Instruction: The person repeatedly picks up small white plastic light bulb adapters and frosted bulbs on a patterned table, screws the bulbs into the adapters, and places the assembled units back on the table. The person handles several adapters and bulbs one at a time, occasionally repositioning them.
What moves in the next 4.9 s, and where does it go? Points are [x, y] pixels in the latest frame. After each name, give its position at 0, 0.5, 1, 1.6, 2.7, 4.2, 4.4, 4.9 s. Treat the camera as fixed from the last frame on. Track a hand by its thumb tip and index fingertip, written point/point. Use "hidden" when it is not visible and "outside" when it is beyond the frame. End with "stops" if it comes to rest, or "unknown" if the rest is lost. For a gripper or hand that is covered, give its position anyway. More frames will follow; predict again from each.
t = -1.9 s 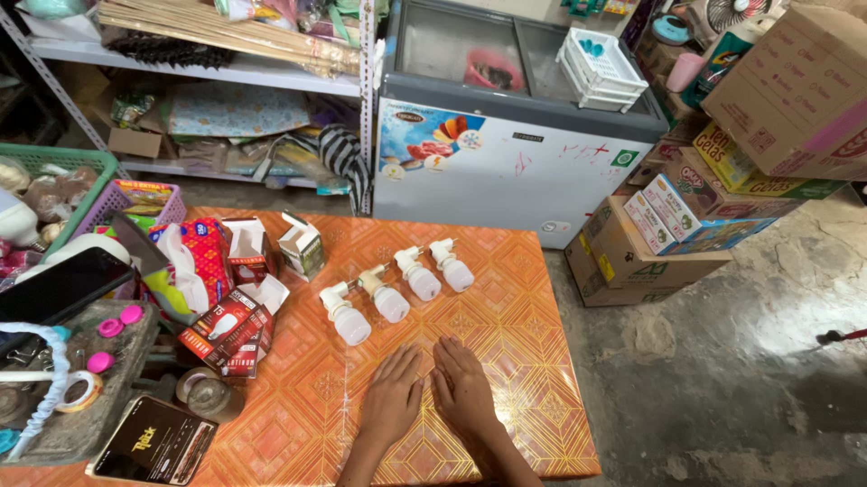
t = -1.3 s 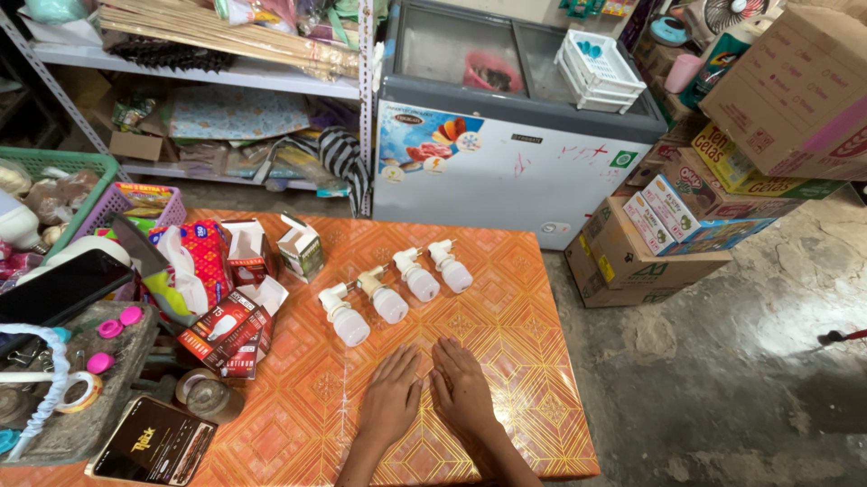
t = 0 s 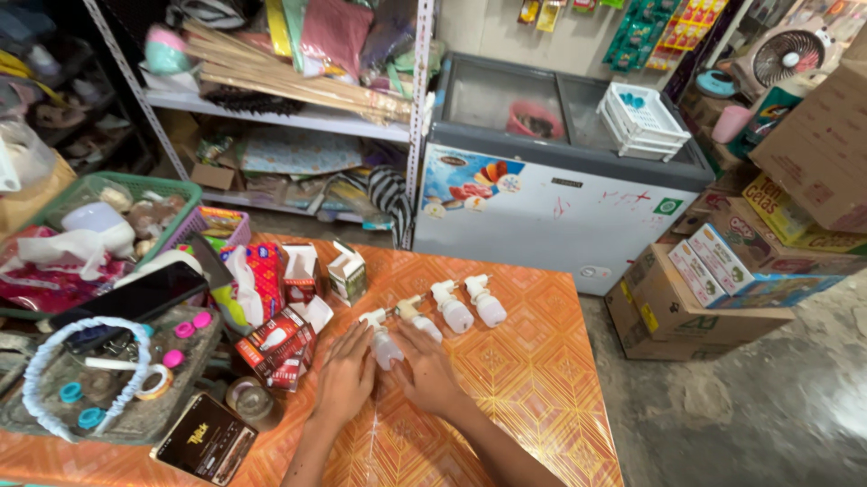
white plug adapter with red switch: [374, 322] [382, 325] [416, 349] [417, 367] [412, 375] [403, 375] [367, 369] [365, 364]
frosted light bulb: [387, 352] [396, 350] [435, 395] [443, 415] [449, 410] [449, 415] [462, 412] [544, 400]
left hand: [369, 356]/[367, 329] [370, 323]/[358, 321] [409, 362]/[433, 355] [411, 377]/[437, 361] [409, 382]/[427, 363] [403, 380]/[416, 363] [368, 371]/[382, 361] [373, 367]/[365, 376]
right hand: [394, 363]/[393, 332] [390, 362]/[401, 334] [453, 387]/[427, 373] [460, 401]/[430, 405] [454, 435]/[457, 395] [463, 425]/[455, 397] [457, 439]/[470, 399] [533, 410]/[552, 388]

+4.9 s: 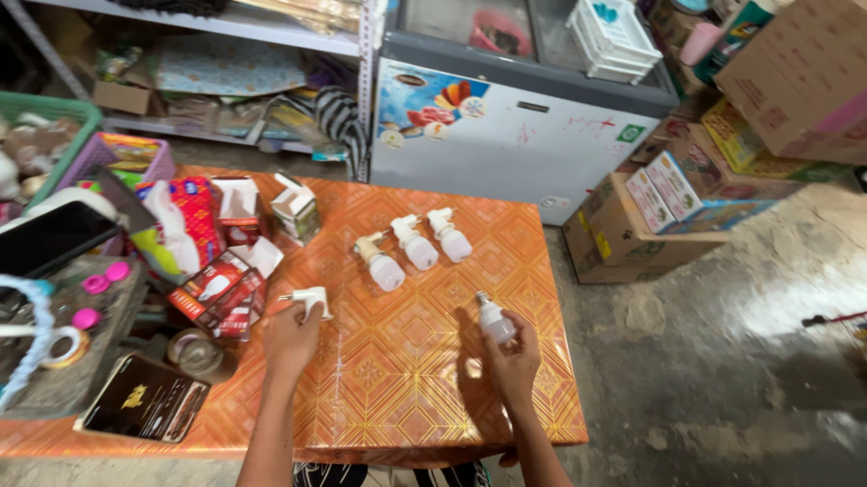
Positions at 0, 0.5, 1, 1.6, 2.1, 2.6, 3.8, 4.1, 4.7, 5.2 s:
white plug adapter with red switch: [310, 300] [316, 284] [318, 308] stops
cream plug adapter: [368, 248] [368, 248] [368, 248] [368, 248] [367, 256] [387, 329] [366, 330] stops
frosted light bulb: [386, 272] [386, 272] [386, 272] [386, 272] [384, 281] [418, 365] [405, 361] stops
left hand: [319, 303]/[312, 312] [323, 295]/[305, 287] [337, 320]/[280, 290] [369, 367]/[348, 344] [339, 359]/[333, 341] [371, 353]/[399, 320] [369, 336]/[388, 319] stops
right hand: [486, 333]/[504, 311] [491, 344]/[508, 323] [491, 342]/[521, 319] [406, 291]/[423, 262] [382, 299]/[388, 264] [440, 357]/[408, 350] [425, 358]/[399, 349] [410, 375]/[416, 332] [398, 384]/[410, 338] [431, 350]/[403, 345]

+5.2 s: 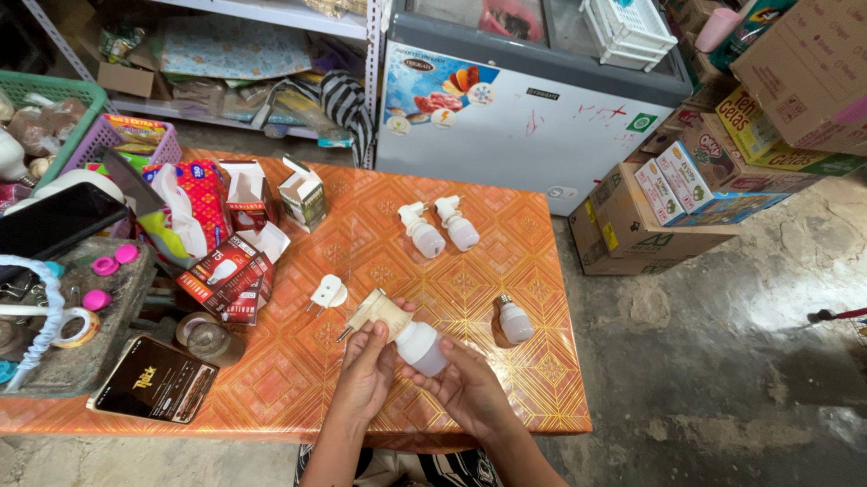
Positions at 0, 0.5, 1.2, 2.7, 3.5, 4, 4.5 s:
cream plug adapter: [381, 315] [388, 319] [329, 314] [330, 252] [343, 260] stops
frosted light bulb: [421, 348] [431, 349] [487, 323] stops
white plug adapter: [412, 215] [412, 215] [412, 215] [412, 215] [412, 215] [406, 273] [400, 311]
frosted light bulb: [427, 239] [427, 239] [427, 239] [427, 239] [418, 238] [435, 311] [429, 355]
left hand: [380, 322]/[402, 307] [388, 325]/[407, 309] [332, 320]/[340, 300] [337, 261]/[334, 227] [367, 277]/[332, 230] [391, 318]/[393, 326] [395, 318]/[422, 300]
right hand: [447, 338]/[418, 332] [420, 368]/[424, 359] [481, 340]/[489, 320] [471, 301]/[493, 277] [414, 250]/[425, 218] [454, 308]/[430, 295] [450, 336]/[409, 339]

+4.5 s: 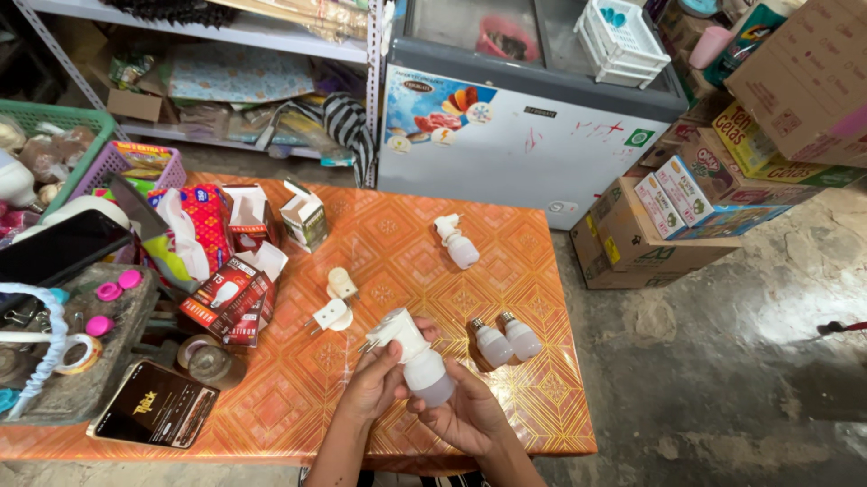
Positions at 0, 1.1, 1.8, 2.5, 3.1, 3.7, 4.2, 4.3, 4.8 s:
white plug adapter: [400, 334] [392, 326] [393, 324] [410, 324] [398, 321] [364, 317] [364, 318] [376, 318] [397, 269]
frosted light bulb: [429, 379] [428, 363] [431, 360] [449, 356] [441, 355] [472, 353] [469, 360] stops
left hand: [395, 342]/[422, 322] [390, 334]/[411, 314] [391, 332]/[412, 310] [410, 329]/[423, 312] [398, 328]/[410, 307] [366, 323]/[374, 302] [366, 325]/[364, 303] [387, 329]/[384, 309] [384, 281]/[391, 239]
right hand: [450, 359]/[409, 362] [455, 353]/[424, 345] [460, 343]/[423, 349] [438, 370]/[434, 380] [471, 340]/[425, 345] [462, 372]/[476, 346] [463, 379]/[470, 353] [462, 378]/[470, 353] [455, 383]/[477, 351]

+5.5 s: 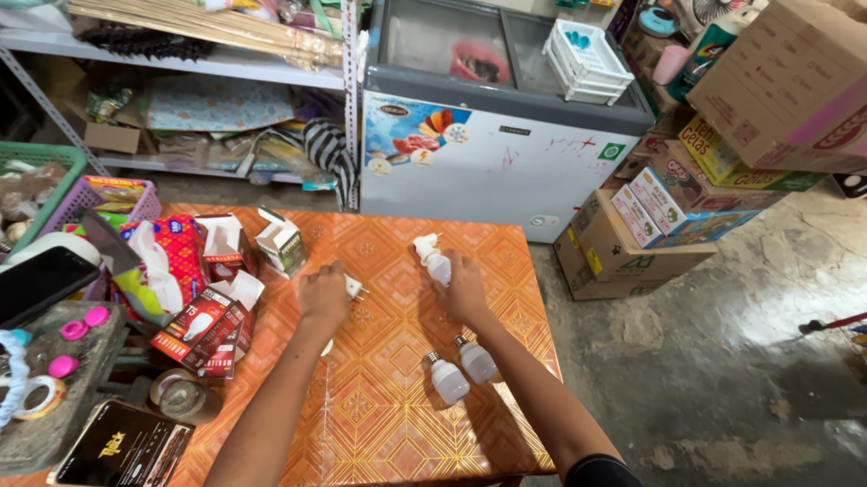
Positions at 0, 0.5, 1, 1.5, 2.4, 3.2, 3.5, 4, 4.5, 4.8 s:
white plug adapter: [427, 248] [398, 275] [401, 348] [396, 347] [387, 348] [390, 353] [389, 352] [377, 341] [333, 359] [354, 360]
frosted light bulb: [439, 269] [423, 309] [432, 395] [430, 388] [425, 385] [425, 396] [425, 397] [433, 398] [511, 419] [504, 418]
left hand: [345, 297]/[338, 271] [389, 323]/[395, 305] [401, 356]/[428, 340] [399, 355]/[418, 337] [388, 353]/[408, 334] [392, 360]/[409, 338] [388, 360]/[407, 337] [378, 345]/[390, 323] [341, 362]/[343, 340] [366, 365]/[365, 343]
right hand: [435, 282]/[445, 255] [439, 311]/[428, 296] [457, 373]/[414, 380] [428, 395]/[425, 360] [424, 402]/[436, 354] [457, 364]/[401, 377] [451, 375]/[416, 372] [426, 417]/[433, 410] [504, 437]/[517, 410] [500, 439]/[513, 408]

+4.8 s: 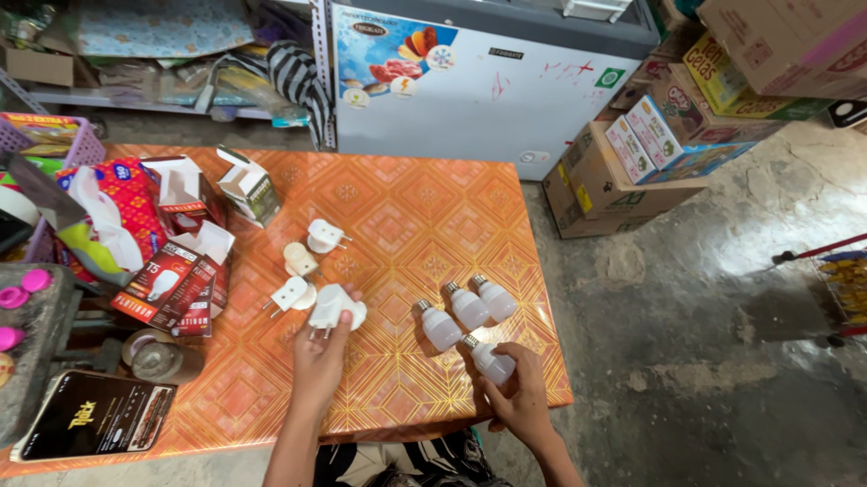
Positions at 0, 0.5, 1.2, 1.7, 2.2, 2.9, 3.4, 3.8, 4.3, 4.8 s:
white plug adapter with red switch: [293, 294] [293, 294] [293, 294] [293, 294] [300, 300] [352, 330] [361, 339] [365, 345] [367, 351] [358, 348]
frosted light bulb: [496, 300] [496, 300] [496, 300] [496, 300] [496, 300] [500, 292] [428, 362] [421, 365] [426, 364] [414, 366]
white plug adapter: [336, 308] [354, 312] [371, 253] [348, 217] [357, 224] stops
left hand: [348, 313]/[346, 291] [367, 316]/[368, 297] [375, 316]/[337, 275] [308, 315]/[295, 290] [308, 306]/[291, 282] [336, 333]/[338, 299] [351, 341]/[355, 303] [354, 349]/[355, 311] [360, 356]/[358, 317] [351, 352]/[350, 316]
right hand: [486, 380]/[501, 351] [488, 366]/[508, 336] [372, 257]/[367, 232] [346, 217]/[342, 189] [506, 291]/[516, 264] [503, 308]/[510, 277] [447, 380]/[441, 345] [428, 382]/[438, 354] [452, 322]/[418, 354] [427, 387]/[435, 344]

